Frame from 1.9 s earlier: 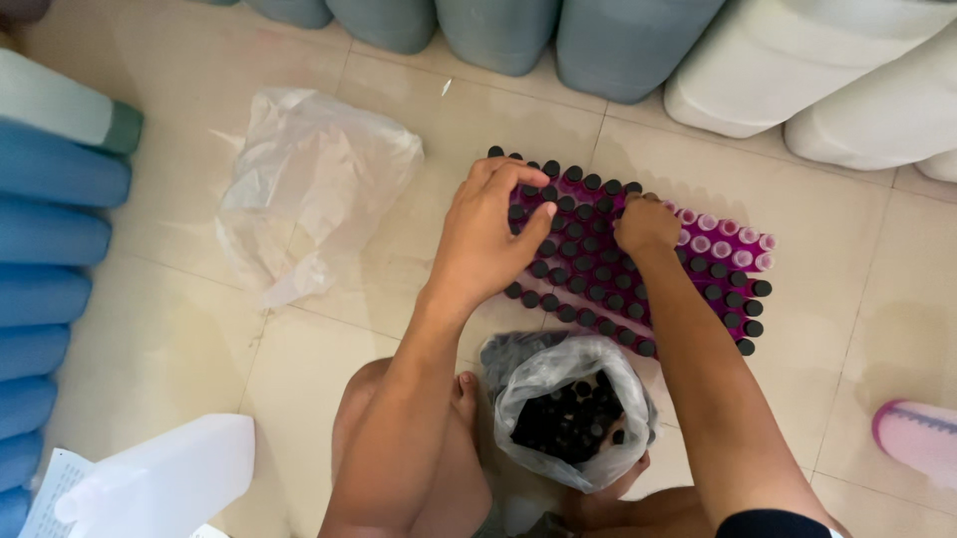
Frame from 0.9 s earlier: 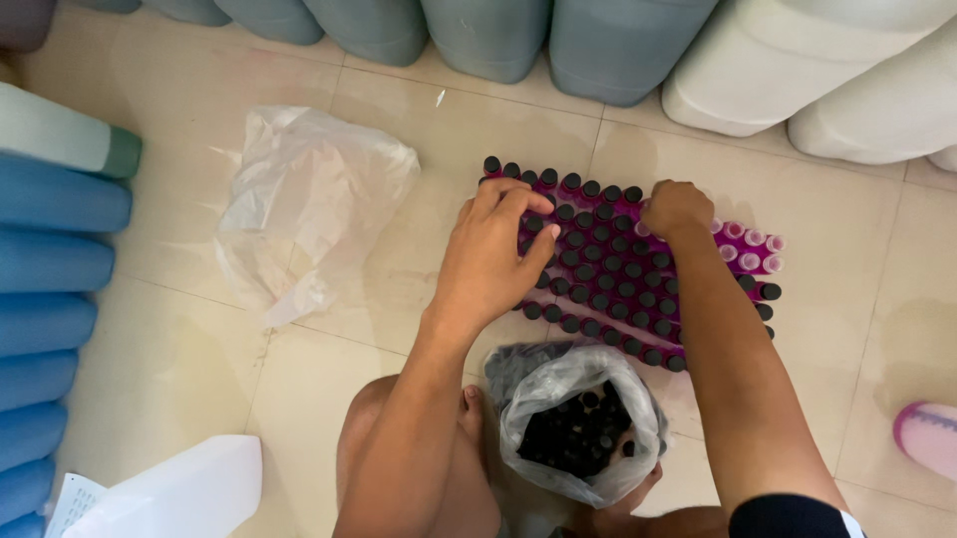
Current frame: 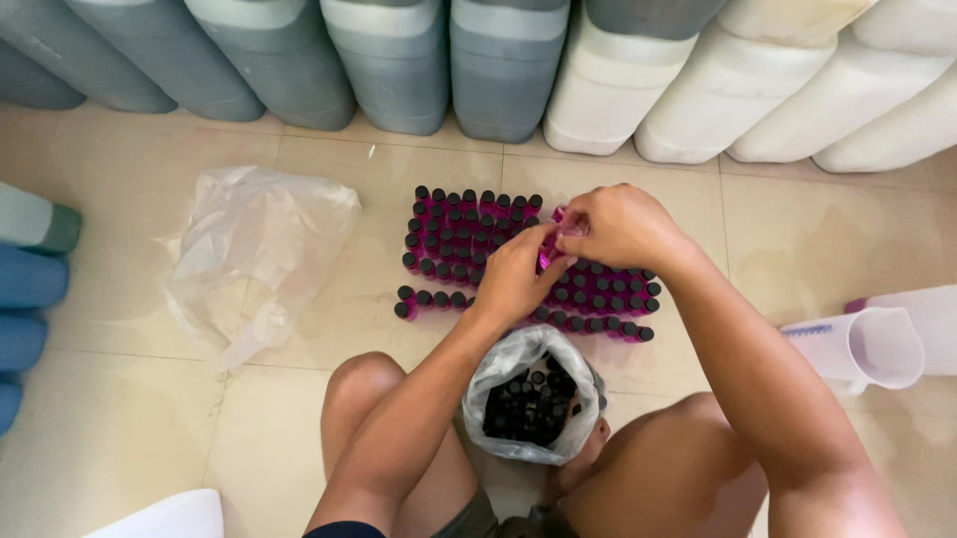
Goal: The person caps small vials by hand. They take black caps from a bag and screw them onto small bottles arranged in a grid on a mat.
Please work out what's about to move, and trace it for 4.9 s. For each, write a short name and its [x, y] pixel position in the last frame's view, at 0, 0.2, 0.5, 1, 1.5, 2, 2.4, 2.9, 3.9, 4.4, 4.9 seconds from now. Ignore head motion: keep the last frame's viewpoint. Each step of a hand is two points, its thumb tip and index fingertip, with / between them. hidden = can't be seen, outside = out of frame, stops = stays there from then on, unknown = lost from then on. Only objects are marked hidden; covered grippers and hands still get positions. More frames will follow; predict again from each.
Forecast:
small magenta vial: [550, 247] [558, 256] [553, 263] [544, 246] [537, 238] [536, 252] [540, 253] [538, 254] hidden hidden [580, 179]
black screw cap: hidden hidden [645, 249] [585, 234] [571, 234] [555, 233] [563, 235] [549, 242] [542, 230] [539, 225] [600, 170]
left hand: [569, 258]/[556, 226] [570, 269]/[558, 236] [567, 274]/[556, 241] [559, 256]/[546, 226] [554, 250]/[538, 222] [554, 256]/[547, 224] [553, 260]/[555, 230] [558, 274]/[551, 239] [525, 359]/[533, 341] [542, 253]/[530, 224] [486, 189]/[477, 170]
right hand: [556, 243]/[569, 230] [597, 205]/[594, 202] [637, 238]/[646, 208] [580, 218]/[581, 203] [563, 217]/[551, 197] [548, 243]/[544, 222] [547, 239]/[572, 228] [528, 248]/[561, 238] [510, 309]/[536, 306] [515, 218]/[544, 217] [588, 174]/[602, 168]

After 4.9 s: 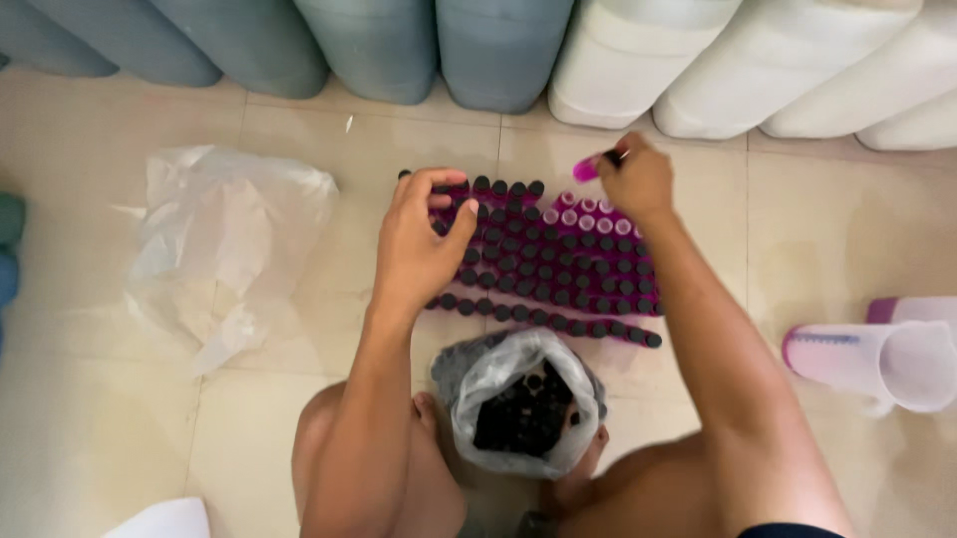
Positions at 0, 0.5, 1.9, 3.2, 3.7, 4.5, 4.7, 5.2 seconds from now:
small magenta vial: [589, 167] [555, 200] hidden [551, 207] stops
black screw cap: [613, 157] [558, 196] hidden [554, 197] stops
small magenta vial: [567, 202] hidden [550, 215] [487, 234] [501, 230] [526, 252] [529, 262] [532, 279]
black screw cap: hidden hidden hidden hidden hidden [578, 248] [564, 261] [560, 261]
left hand: [471, 209]/[460, 183] [480, 205]/[477, 185] [548, 283]/[528, 211] [503, 276]/[490, 225] [519, 267]/[505, 218] [549, 285]/[540, 237] [553, 292]/[550, 242] [557, 299]/[550, 249]
right hand: [599, 162]/[615, 154] [559, 198]/[557, 185] [550, 219]/[562, 194] [524, 381]/[530, 375] [527, 383]/[531, 381] [582, 249]/[588, 204] [551, 274]/[553, 244] [545, 272]/[572, 251]

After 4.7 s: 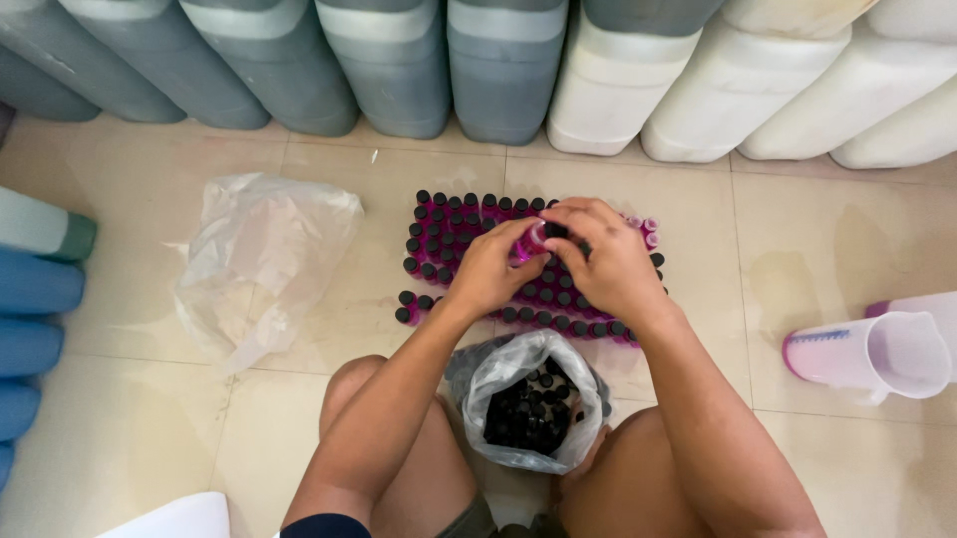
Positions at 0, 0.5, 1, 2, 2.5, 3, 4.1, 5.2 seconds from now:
small magenta vial: [528, 244] [531, 259] hidden hidden [530, 210] [576, 206] [570, 220] [570, 220]
black screw cap: [555, 230] [552, 236] [540, 276] [545, 225] [564, 190] [586, 192] [572, 211] [572, 211]
small magenta vial: [574, 224] [574, 224] [574, 224] hidden hidden hidden [594, 228] hidden
left hand: [548, 262]/[544, 221] [552, 269]/[545, 230] [552, 316]/[558, 292] [549, 263]/[545, 248] [548, 231]/[528, 179] [486, 196]/[480, 172] [490, 210]/[488, 190] [513, 237]/[505, 214]
right hand: [544, 241]/[544, 215] [540, 245]/[563, 228] [523, 288]/[557, 263] [528, 209]/[555, 231] [550, 189]/[575, 197] [584, 197]/[598, 192] [590, 225]/[587, 218] [592, 197]/[595, 193]

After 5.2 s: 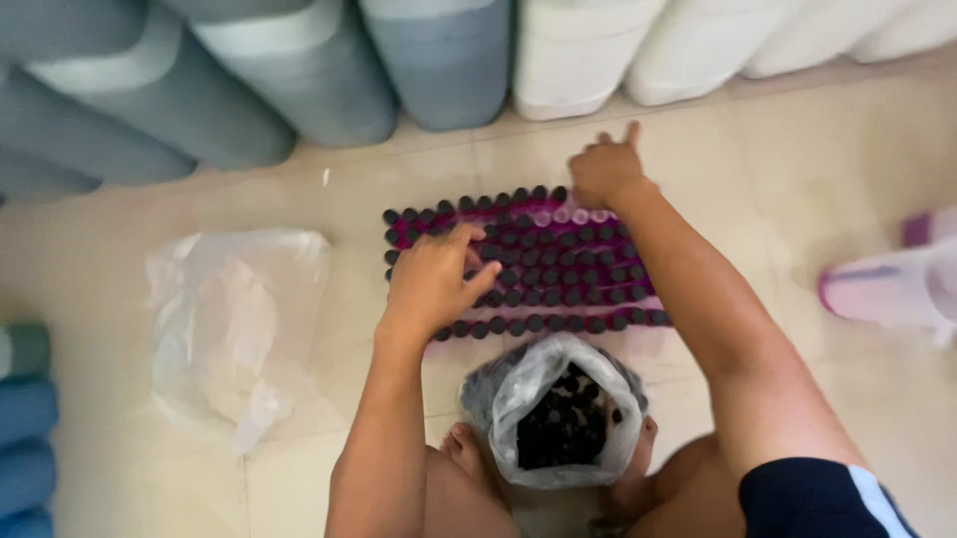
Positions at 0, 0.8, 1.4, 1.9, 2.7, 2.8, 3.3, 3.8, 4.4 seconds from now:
small magenta vial: hidden [488, 280] [475, 282] [490, 286] [505, 274] [515, 285] [512, 284] [519, 293] hidden
black screw cap: hidden hidden hidden hidden [540, 258] [555, 275] [527, 277] [534, 267] [546, 322]
left hand: [497, 267]/[482, 237] [514, 296]/[480, 262] [500, 295]/[467, 257] [510, 302]/[483, 260] [528, 296]/[506, 255] [536, 299]/[513, 257] [542, 297]/[525, 256] [549, 305]/[537, 253] [562, 349]/[565, 299]
right hand: [578, 177]/[580, 169] [579, 278]/[581, 258] [550, 392]/[558, 395] [550, 382]/[552, 378] [553, 268]/[530, 244] [543, 280]/[536, 246] [530, 287]/[519, 263] [528, 283]/[539, 250] [516, 347]/[548, 299]

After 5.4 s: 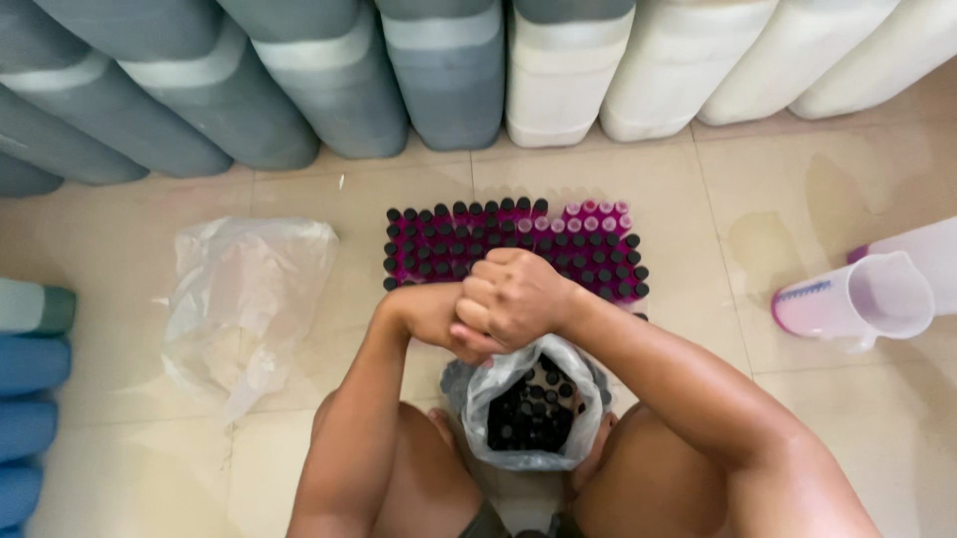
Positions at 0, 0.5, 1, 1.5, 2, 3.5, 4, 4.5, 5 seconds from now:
small magenta vial: hidden hidden hidden [493, 216] [566, 183] [550, 213] stops
black screw cap: [494, 283] [482, 293] [503, 236] [520, 186] [576, 165] [540, 207] stops
small magenta vial: [573, 211] [573, 211] [573, 211] hidden hidden [575, 194] [510, 228] [451, 245] [447, 242]
left hand: [485, 361]/[496, 344] [498, 336]/[508, 315] [504, 273]/[492, 269] [512, 235]/[484, 197] [526, 337]/[522, 311] [535, 359]/[521, 326] [521, 258]/[500, 200] [473, 261]/[453, 228] [467, 255]/[448, 226]
right hand: [455, 332]/[479, 310] [459, 306]/[487, 281] [472, 239]/[500, 250] [502, 179]/[536, 189] [571, 177]/[583, 168] [583, 188]/[587, 190] [509, 234]/[521, 209] [553, 360]/[547, 353] [545, 390]/[549, 389]

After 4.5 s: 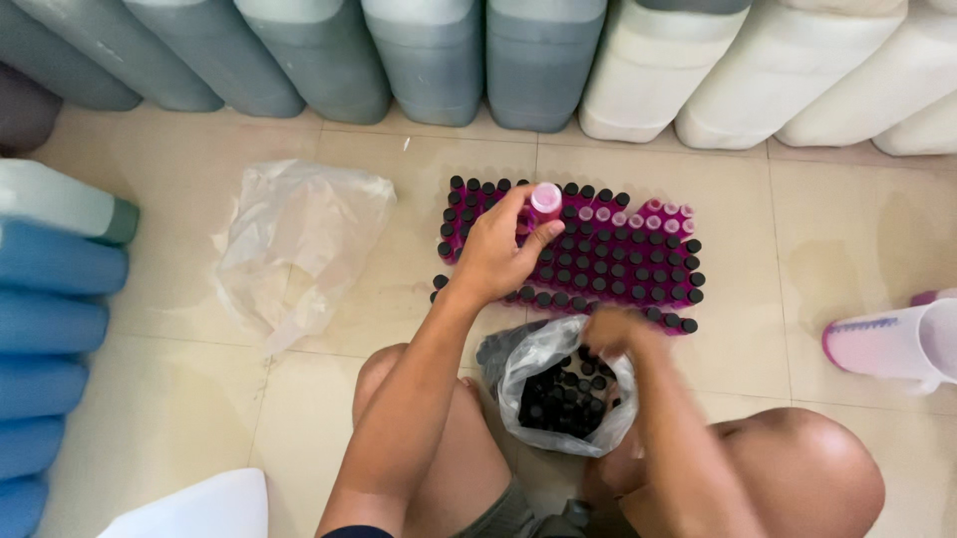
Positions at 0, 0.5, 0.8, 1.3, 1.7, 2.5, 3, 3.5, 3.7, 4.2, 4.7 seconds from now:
small magenta vial: [540, 208] [536, 204] [555, 205] [574, 212] [581, 218] [579, 229] [578, 230] [572, 238] [570, 242] [565, 250] hidden
black screw cap: hidden hidden hidden [625, 203] [600, 207] [590, 221] [590, 222] [597, 251] [593, 244] [583, 242] [585, 231]
left hand: [565, 224]/[548, 190] [560, 218]/[543, 187] [573, 222]/[556, 190] [582, 229]/[571, 196] [589, 237]/[588, 199] [585, 246]/[591, 212] [585, 252]/[587, 217] [609, 295]/[598, 281] [594, 286]/[587, 268] [585, 282]/[580, 269] [590, 271]/[581, 260]
right hand: [595, 348]/[588, 342] [577, 379]/[580, 379] [582, 347]/[580, 342] [606, 214]/[611, 182] [591, 218]/[591, 191] [597, 227]/[584, 216] [586, 231]/[588, 209] [568, 254]/[603, 238] [568, 235]/[599, 244] [563, 248]/[588, 231] [573, 240]/[603, 230]

